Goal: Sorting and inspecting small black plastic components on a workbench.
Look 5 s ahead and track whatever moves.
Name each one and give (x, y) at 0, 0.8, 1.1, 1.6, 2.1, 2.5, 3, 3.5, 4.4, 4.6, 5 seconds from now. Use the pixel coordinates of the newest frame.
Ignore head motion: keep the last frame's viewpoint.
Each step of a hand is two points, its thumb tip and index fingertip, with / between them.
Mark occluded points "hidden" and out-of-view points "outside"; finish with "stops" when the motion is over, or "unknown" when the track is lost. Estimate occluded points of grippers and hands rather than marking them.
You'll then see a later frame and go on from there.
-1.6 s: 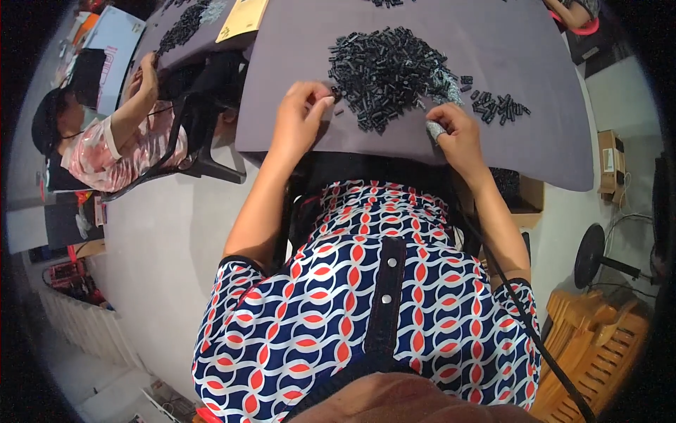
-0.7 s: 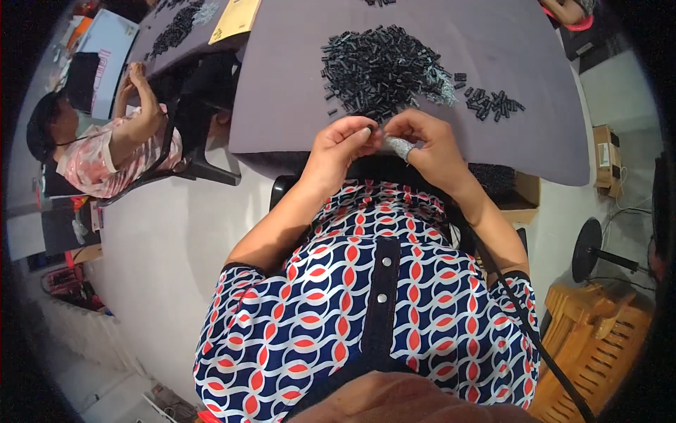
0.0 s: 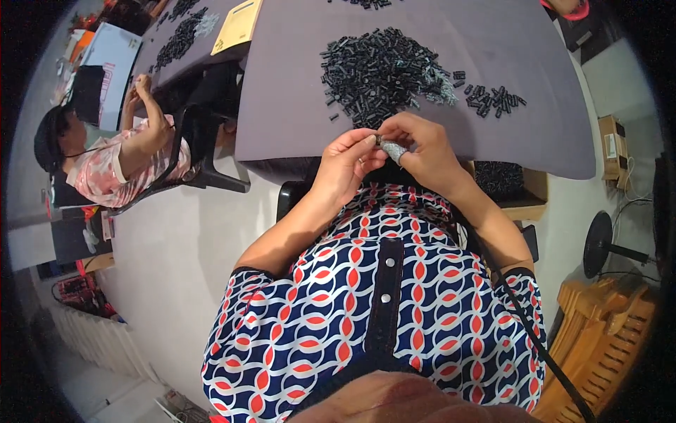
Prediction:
small black plastic clip half: (377, 140) hidden hidden (323, 133) (351, 134) (360, 137) (366, 147) (363, 136) (368, 154) (370, 156) hidden
small black plastic clip half: (334, 117) (334, 117) (334, 117) (343, 121) (354, 126) (361, 134) (366, 143) (365, 132) (370, 150) (371, 154) hidden
left hand: (367, 138)/(374, 133) (366, 147)/(375, 150) (354, 154)/(365, 154) (316, 131)/(326, 135) (341, 132)/(351, 136) (351, 133)/(360, 138) (355, 141)/(364, 146) (354, 132)/(364, 134) (356, 151)/(372, 152) (360, 159)/(371, 157) (367, 155)/(377, 154)
right hand: (390, 147)/(384, 132) (388, 155)/(380, 149) (377, 155)/(367, 148) (337, 115)/(335, 115) (368, 127)/(357, 118) (373, 137)/(362, 130) (375, 145)/(367, 140) (381, 146)/(367, 112) (370, 165)/(370, 144) (371, 167)/(373, 149) (379, 169)/(381, 157)

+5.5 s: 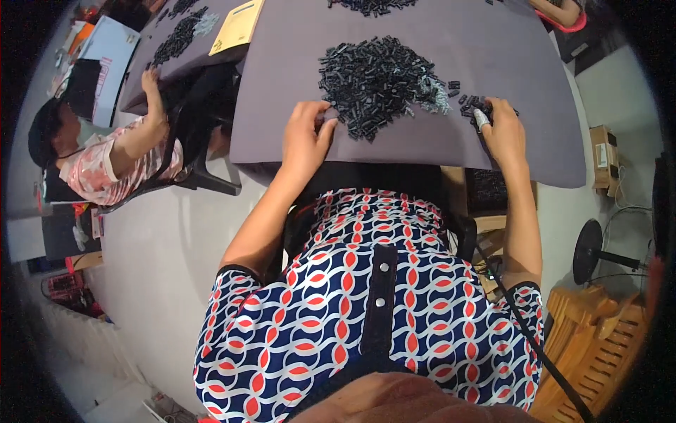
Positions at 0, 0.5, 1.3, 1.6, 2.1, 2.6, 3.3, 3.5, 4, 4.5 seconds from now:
left hand: (334, 121)/(327, 108) (333, 121)/(331, 115) (333, 126)/(331, 118) (333, 125)/(330, 116) (394, 136)/(400, 119) (414, 124)/(416, 116) (413, 121)/(413, 113) (414, 121)/(414, 114) (417, 122)/(412, 120) (418, 121)/(420, 113)
right hand: (485, 118)/(489, 99) (422, 120)/(419, 108) (430, 130)/(418, 109) (433, 144)/(422, 123) (428, 128)/(423, 114) (425, 122)/(423, 117) (426, 119)/(419, 115) (426, 122)/(422, 117) (431, 121)/(430, 116) (431, 121)/(430, 114)

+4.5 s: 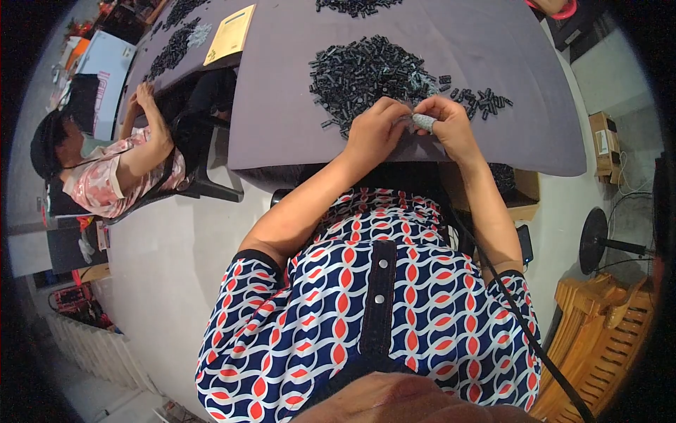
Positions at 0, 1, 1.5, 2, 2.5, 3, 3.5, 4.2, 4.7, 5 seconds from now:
left hand: (403, 120)/(405, 111) (403, 119)/(403, 111) (401, 119)/(402, 112) (401, 118)/(402, 112) (405, 118)/(405, 114) (403, 115)/(404, 110) (407, 118)/(406, 114) (407, 119)/(407, 113) (348, 106)/(347, 102) (321, 128)/(316, 121)
right hand: (417, 118)/(415, 112) (418, 110)/(413, 112) (416, 117)/(410, 117) (415, 116)/(410, 116) (416, 122)/(414, 118) (441, 107)/(440, 94) (421, 118)/(415, 115) (423, 119)/(420, 113) (435, 116)/(436, 110) (422, 121)/(420, 113)

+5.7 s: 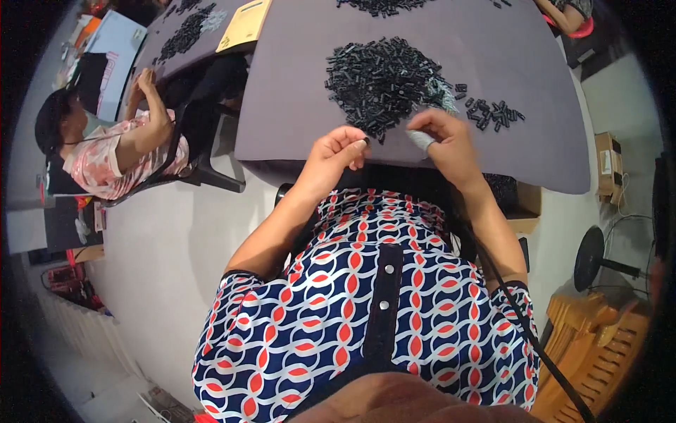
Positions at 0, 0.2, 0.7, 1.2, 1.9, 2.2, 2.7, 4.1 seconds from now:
small black plastic clip half: (367, 141) (384, 149) (377, 142) (379, 142) (387, 176) (380, 181) (342, 148) (374, 155)
small black plastic clip half: hidden hidden hidden hidden (363, 141) (363, 141) (362, 138) (378, 150)
tiny metal spring: (408, 130) (386, 145) (395, 146) (391, 149) (389, 173) hidden hidden hidden
left hand: (361, 142)/(365, 141) (379, 151)/(385, 148) (372, 146)/(378, 140) (369, 142)/(375, 137) (387, 180)/(390, 177) (375, 179)/(381, 176) (337, 150)/(341, 148) (374, 158)/(377, 154)
right hand: (413, 138)/(410, 128) (395, 151)/(391, 143) (405, 154)/(400, 144) (401, 157)/(396, 146) (403, 177)/(391, 170) (396, 188)/(378, 175) (375, 141)/(365, 135) (390, 152)/(382, 149)

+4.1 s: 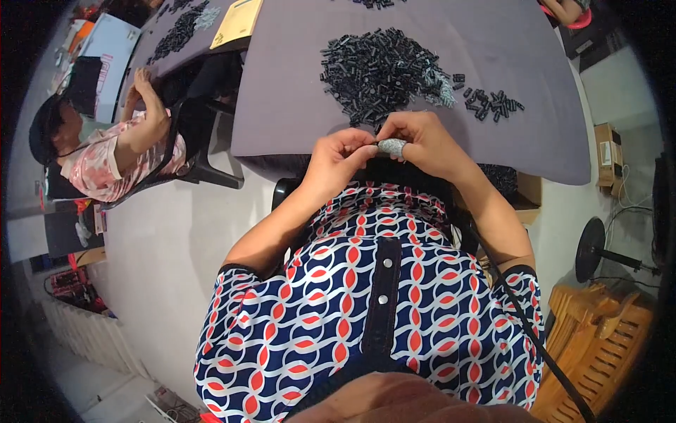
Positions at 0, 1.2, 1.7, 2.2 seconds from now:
small black plastic clip half: (374, 146) hidden (387, 141) hidden
small black plastic clip half: (377, 142) hidden (390, 135) hidden
left hand: (373, 149)/(376, 145) (376, 156)/(383, 157) (379, 139)/(384, 136) (392, 165)/(400, 172)
right hand: (389, 143)/(381, 140) (396, 157)/(391, 153) (399, 152)/(398, 126) (395, 173)/(400, 161)

